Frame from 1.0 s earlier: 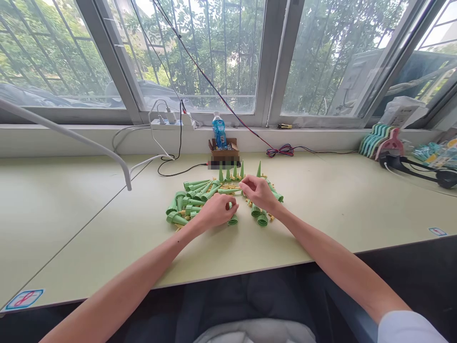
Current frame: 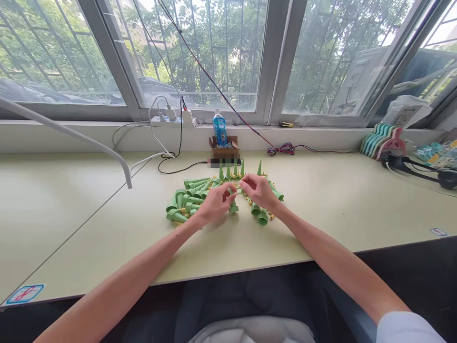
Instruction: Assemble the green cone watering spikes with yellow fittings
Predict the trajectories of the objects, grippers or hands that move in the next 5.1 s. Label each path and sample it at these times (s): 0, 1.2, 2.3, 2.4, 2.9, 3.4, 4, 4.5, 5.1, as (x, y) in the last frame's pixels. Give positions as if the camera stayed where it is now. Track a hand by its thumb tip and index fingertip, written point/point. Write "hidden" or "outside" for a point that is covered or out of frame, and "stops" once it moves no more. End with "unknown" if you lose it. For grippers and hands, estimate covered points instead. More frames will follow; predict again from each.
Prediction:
green cone watering spike: (233, 204) (227, 195) (229, 197) (229, 197) (229, 197) (229, 197) (230, 193) stops
small yellow fitting: (239, 184) (236, 189) (234, 192) (234, 192) (234, 192) (234, 192) (235, 191) stops
left hand: (236, 195)/(236, 196) (233, 186)/(231, 186) (235, 187)/(233, 185) (235, 187)/(233, 185) (235, 187)/(232, 184) (233, 187)/(230, 183) (235, 188)/(230, 183) (236, 191)/(230, 189) (238, 194)/(237, 194)
right hand: (241, 183)/(243, 188) (237, 189)/(240, 195) (236, 192)/(239, 198) (236, 192)/(239, 198) (236, 193)/(238, 198) (235, 192)/(239, 198) (237, 191)/(240, 197) (238, 189)/(240, 195) (240, 188)/(242, 194)

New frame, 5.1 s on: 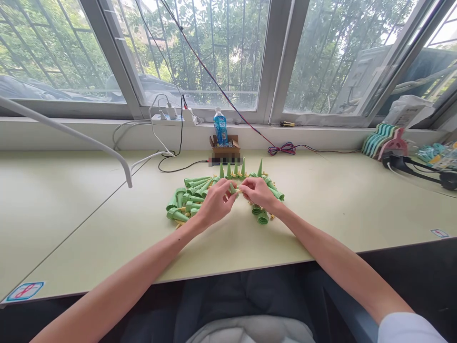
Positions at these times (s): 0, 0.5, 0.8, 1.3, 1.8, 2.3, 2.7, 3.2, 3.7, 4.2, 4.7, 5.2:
left hand: (238, 193)/(238, 193) (234, 197)/(241, 190) (233, 189)/(236, 186) (233, 185)/(233, 187) (235, 187)/(236, 186) (236, 188)/(235, 184) (237, 189)/(236, 183) (236, 191)/(234, 185) (239, 187)/(229, 182) (228, 176)/(232, 203) (232, 178)/(237, 205) (234, 182)/(236, 201)

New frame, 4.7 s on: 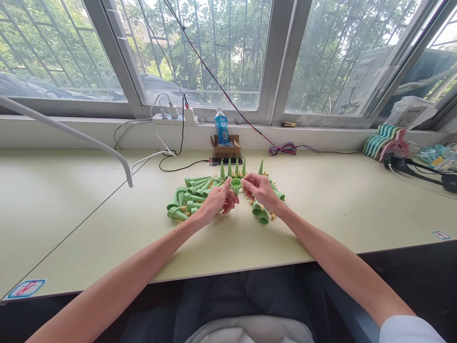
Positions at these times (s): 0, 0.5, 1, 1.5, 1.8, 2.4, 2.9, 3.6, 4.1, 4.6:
green cone watering spike: (236, 186) (239, 189) (238, 187) (237, 186) (237, 187) (237, 187) (238, 184) (241, 190) stops
left hand: (232, 178)/(238, 205) (235, 182)/(236, 201) (240, 187)/(235, 198) (242, 192)/(239, 193) (241, 193)/(239, 192) (239, 193)/(239, 192) (235, 179)/(231, 188) (239, 183)/(239, 197) (241, 188)/(236, 194) (240, 191)/(237, 186)

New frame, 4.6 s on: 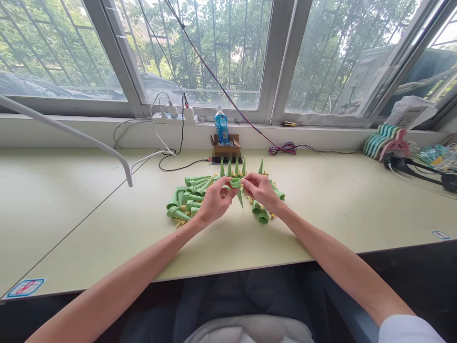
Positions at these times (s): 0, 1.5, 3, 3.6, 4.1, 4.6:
left hand: (240, 190)/(237, 186) (236, 178)/(235, 199) (241, 189)/(237, 188) (240, 192)/(241, 187) (237, 179)/(236, 201) (239, 183)/(238, 199)

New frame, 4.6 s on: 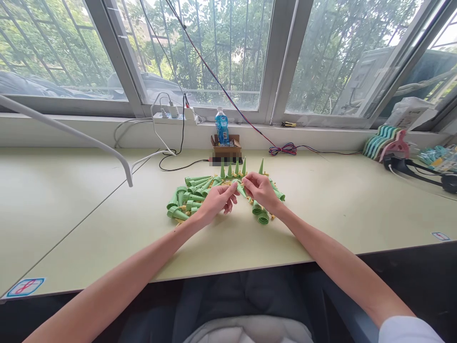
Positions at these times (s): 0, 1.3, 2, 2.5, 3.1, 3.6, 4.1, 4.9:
left hand: (239, 183)/(238, 200) (243, 193)/(237, 189) (242, 193)/(233, 191) (233, 183)/(239, 201) (232, 186)/(238, 199) (238, 185)/(238, 193) (240, 189)/(236, 190) (239, 186)/(237, 183)

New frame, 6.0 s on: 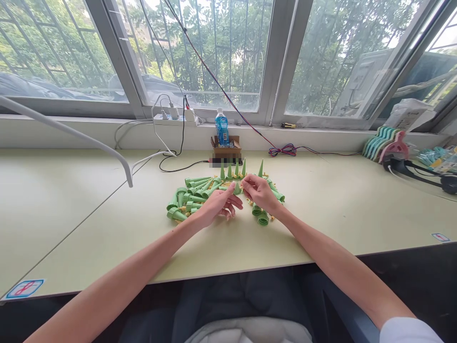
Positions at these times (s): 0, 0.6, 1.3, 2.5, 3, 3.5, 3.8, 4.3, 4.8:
left hand: (238, 184)/(242, 205) (241, 190)/(238, 200) (240, 194)/(239, 193) (239, 190)/(235, 197) (237, 183)/(239, 197) (239, 187)/(236, 198) (239, 189)/(234, 199) (241, 192)/(238, 194) (238, 187)/(234, 197)

